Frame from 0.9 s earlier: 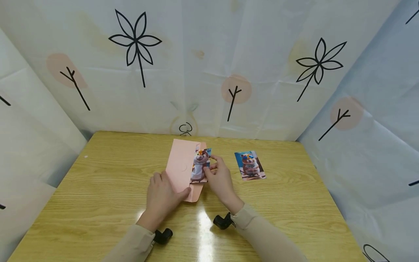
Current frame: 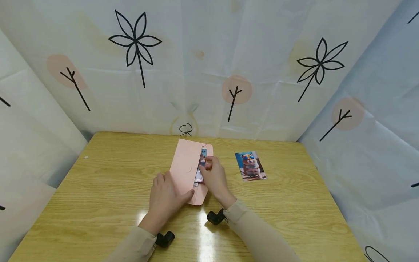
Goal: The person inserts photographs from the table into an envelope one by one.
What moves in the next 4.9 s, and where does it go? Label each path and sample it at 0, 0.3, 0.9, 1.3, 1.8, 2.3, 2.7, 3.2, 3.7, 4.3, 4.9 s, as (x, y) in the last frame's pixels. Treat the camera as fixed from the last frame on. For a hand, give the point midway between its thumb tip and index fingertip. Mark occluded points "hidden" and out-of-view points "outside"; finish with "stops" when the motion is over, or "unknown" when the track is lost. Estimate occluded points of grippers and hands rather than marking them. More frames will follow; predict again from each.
blue photo of animal in sunglasses: (251, 166) (251, 166) (251, 166) (251, 166) (251, 166) (249, 165) (249, 166) (249, 166) (249, 166) (248, 169) (242, 167)
right hand: (201, 163) (199, 163) (206, 162) (234, 160) (253, 160) (258, 164) (253, 171) (255, 168) (256, 167) (256, 169) (251, 164)

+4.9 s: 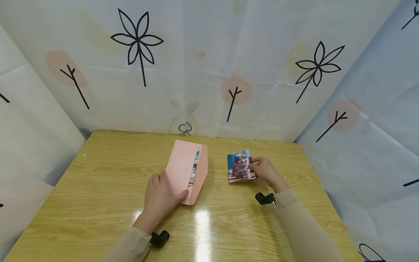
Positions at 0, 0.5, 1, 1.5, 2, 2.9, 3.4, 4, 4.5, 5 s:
pink envelope: (187, 172) (188, 172) (188, 171) (186, 171) (185, 171) (186, 169) (188, 169) (190, 171) (189, 169) (179, 175)
blue photo of animal in sunglasses: (241, 167) (236, 148) (218, 152) (212, 155) (210, 156) (201, 166) (200, 165) (199, 167) (197, 167) (185, 173)
right hand: (249, 164) (244, 152) (226, 157) (219, 154) (218, 154) (207, 162) (202, 163) (198, 165) (200, 164) (217, 160)

